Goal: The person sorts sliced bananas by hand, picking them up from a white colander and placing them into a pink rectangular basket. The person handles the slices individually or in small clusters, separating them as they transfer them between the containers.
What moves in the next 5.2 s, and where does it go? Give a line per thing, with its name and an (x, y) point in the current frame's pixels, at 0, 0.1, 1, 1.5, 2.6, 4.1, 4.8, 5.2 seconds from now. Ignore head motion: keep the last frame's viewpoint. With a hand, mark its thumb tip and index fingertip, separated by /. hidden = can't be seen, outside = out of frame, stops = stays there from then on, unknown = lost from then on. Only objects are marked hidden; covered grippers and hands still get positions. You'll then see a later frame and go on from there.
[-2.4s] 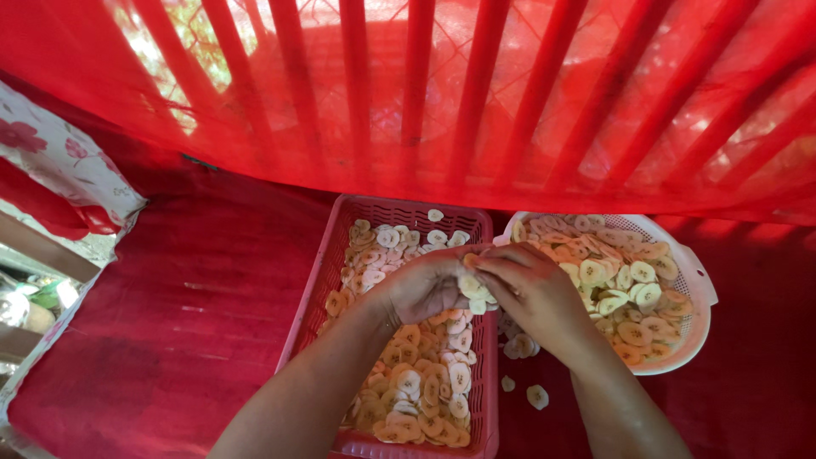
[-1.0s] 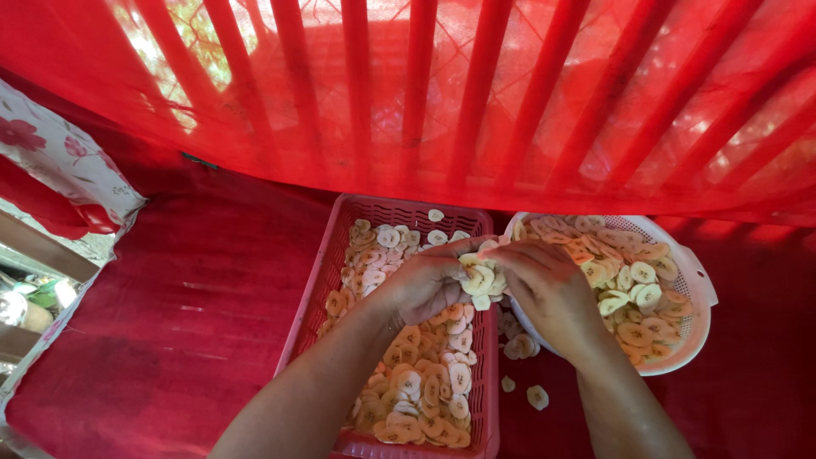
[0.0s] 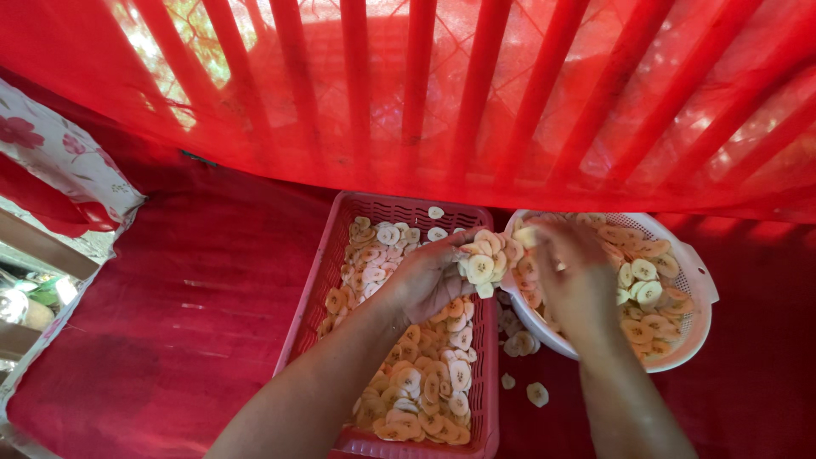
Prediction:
bunch of banana slices: (486, 260) (488, 256) (488, 256) (487, 272) (491, 272) (483, 265) (488, 281) (489, 259)
left hand: (465, 243)/(492, 233) (464, 243)/(489, 229) (464, 258)/(487, 224) (482, 270)/(497, 232) (485, 259)/(494, 251) (478, 263)/(480, 220) (486, 278)/(497, 235) (463, 255)/(480, 218)
right hand: (531, 246)/(529, 229) (545, 240)/(542, 222) (532, 256)/(531, 236) (499, 262)/(491, 243) (505, 265)/(503, 240) (502, 269)/(494, 250) (502, 273)/(497, 254) (518, 270)/(520, 246)

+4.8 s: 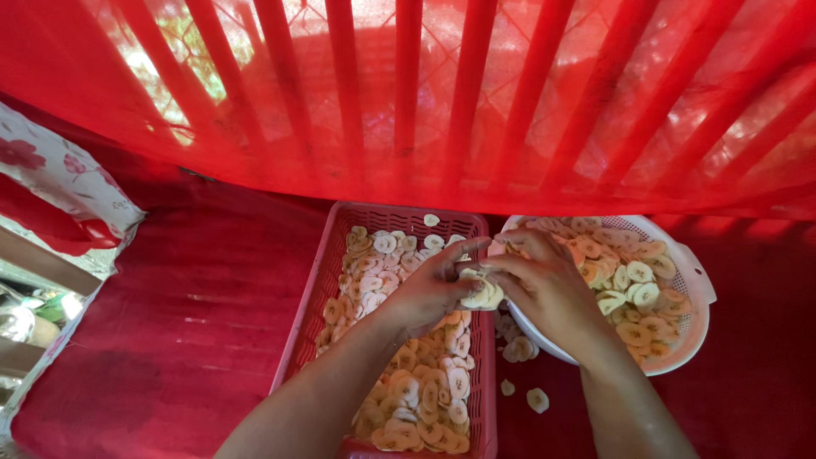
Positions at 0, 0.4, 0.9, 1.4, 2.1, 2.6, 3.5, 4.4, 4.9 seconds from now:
bunch of banana slices: (482, 288) (483, 265) (482, 269) (487, 284) (474, 272) (486, 269) (490, 271) (490, 271) (482, 263)
left hand: (480, 285)/(490, 241) (456, 262)/(473, 225) (461, 262)/(473, 227) (483, 285)/(489, 240) (471, 280)/(474, 229) (472, 276)/(473, 227) (473, 273)/(479, 231) (476, 277)/(482, 233) (465, 266)/(467, 223)
right hand: (494, 280)/(488, 260) (510, 276)/(511, 252) (504, 267)/(496, 250) (501, 272)/(501, 251) (482, 286)/(477, 262) (518, 262)/(514, 242) (547, 243)/(546, 227) (518, 262)/(518, 251) (501, 277)/(504, 256)

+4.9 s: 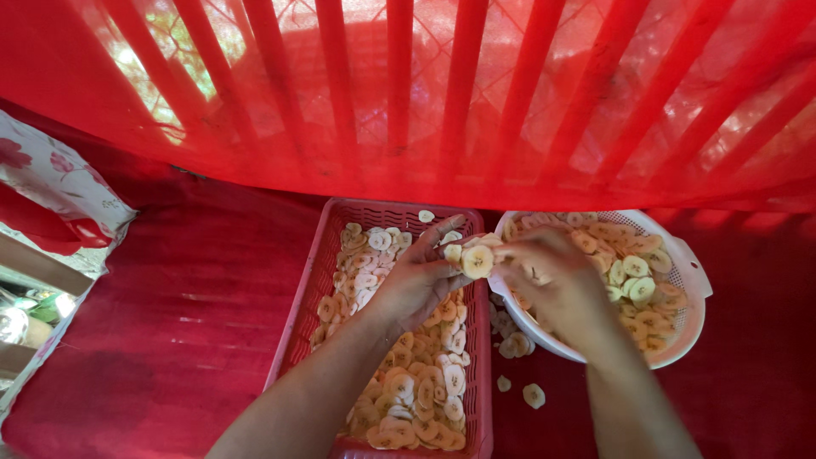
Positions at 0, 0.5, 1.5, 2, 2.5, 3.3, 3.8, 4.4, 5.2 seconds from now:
right hand: (495, 273)/(497, 251) (507, 252)/(498, 239) (526, 234)/(524, 220) (511, 264)/(501, 248) (514, 256)/(507, 227) (493, 271)/(488, 256) (552, 229)/(548, 212) (567, 232)/(568, 215) (526, 250)/(522, 235)

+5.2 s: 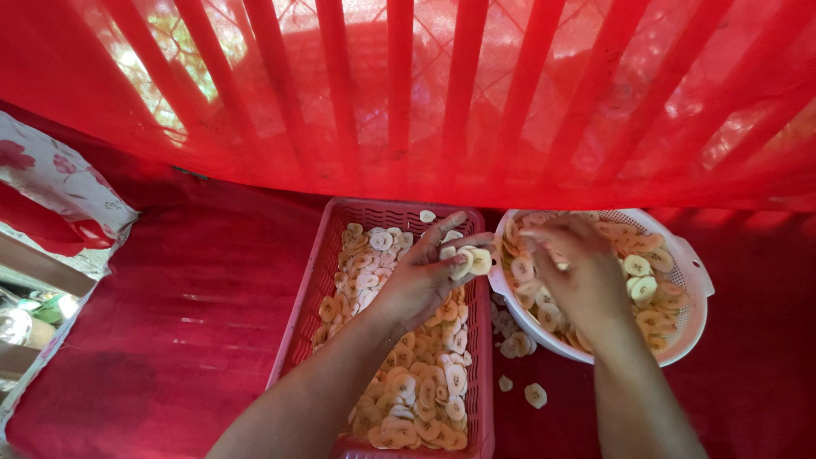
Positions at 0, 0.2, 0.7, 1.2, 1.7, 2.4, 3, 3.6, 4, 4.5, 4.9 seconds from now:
bunch of banana slices: (469, 261) (468, 262) (473, 270) (469, 264) (478, 292) (476, 274) hidden hidden hidden hidden hidden
bunch of banana slices: hidden hidden hidden hidden hidden hidden hidden hidden (437, 253) (455, 256) (462, 253)
left hand: (462, 256)/(465, 215) (465, 263)/(467, 213) (471, 274)/(462, 212) (469, 264)/(463, 216) (481, 281)/(473, 225) (468, 262)/(446, 208) (449, 310)/(454, 257) (441, 317)/(459, 294) (444, 249)/(446, 237) (456, 246)/(471, 235) (442, 232)/(468, 234)
right hand: (526, 248)/(521, 233) (490, 267)/(488, 245) (521, 250)/(517, 235) (531, 248)/(528, 236) (480, 276)/(476, 264) (484, 272)/(483, 257) (588, 221)/(615, 216) (589, 218)/(598, 203) (556, 228)/(556, 217) (483, 275)/(475, 257) (571, 221)/(575, 211)

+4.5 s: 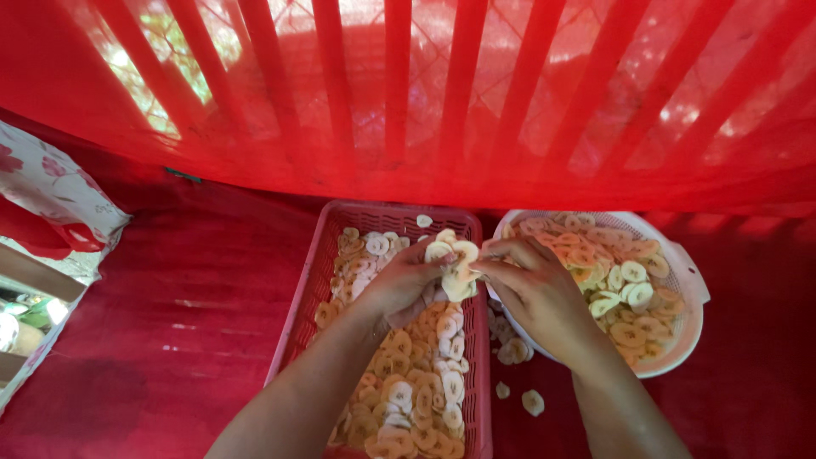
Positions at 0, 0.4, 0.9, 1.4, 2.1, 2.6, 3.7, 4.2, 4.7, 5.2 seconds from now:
bunch of banana slices: (455, 264) (462, 261) (482, 272) (479, 273) (470, 261) (466, 260) (463, 267) (475, 272) (460, 254) (457, 247)
left hand: (456, 254)/(471, 243) (442, 240)/(468, 241) (456, 253)/(486, 247) (450, 246)/(488, 248) (455, 250)/(493, 265) (426, 231)/(465, 234) (471, 275)/(463, 249) (483, 278)/(476, 245) (467, 264)/(464, 237) (449, 249)/(451, 222)
right hand: (484, 284)/(476, 266) (572, 230)/(577, 220) (522, 257)/(524, 248) (531, 250)/(528, 237) (471, 286)/(471, 268) (592, 231)/(596, 215) (537, 257)/(531, 249) (506, 276)/(501, 247) (487, 296)/(479, 272) (553, 264)/(550, 251)

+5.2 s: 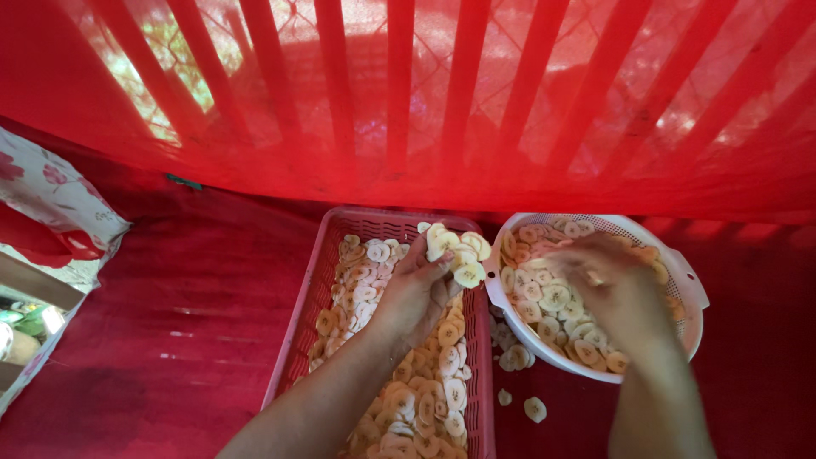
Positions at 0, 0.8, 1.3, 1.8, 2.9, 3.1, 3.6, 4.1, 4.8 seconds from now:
bunch of banana slices: (458, 252) (460, 252) (467, 256) (475, 261) (462, 256) (467, 256) (458, 255) (457, 260) (461, 265)
left hand: (450, 255)/(452, 228) (464, 264)/(459, 231) (465, 272)/(466, 234) (475, 278)/(469, 235) (475, 277)/(455, 227) (478, 278)/(461, 227) (463, 265)/(461, 233) (468, 270)/(471, 243) (476, 278)/(473, 263)
right hand: (553, 269)/(550, 257) (584, 253)/(580, 237) (492, 285)/(489, 269) (516, 265)/(515, 242) (606, 242)/(614, 229) (515, 269)/(518, 242) (575, 259)/(580, 253) (522, 275)/(515, 252) (553, 261)/(550, 242)

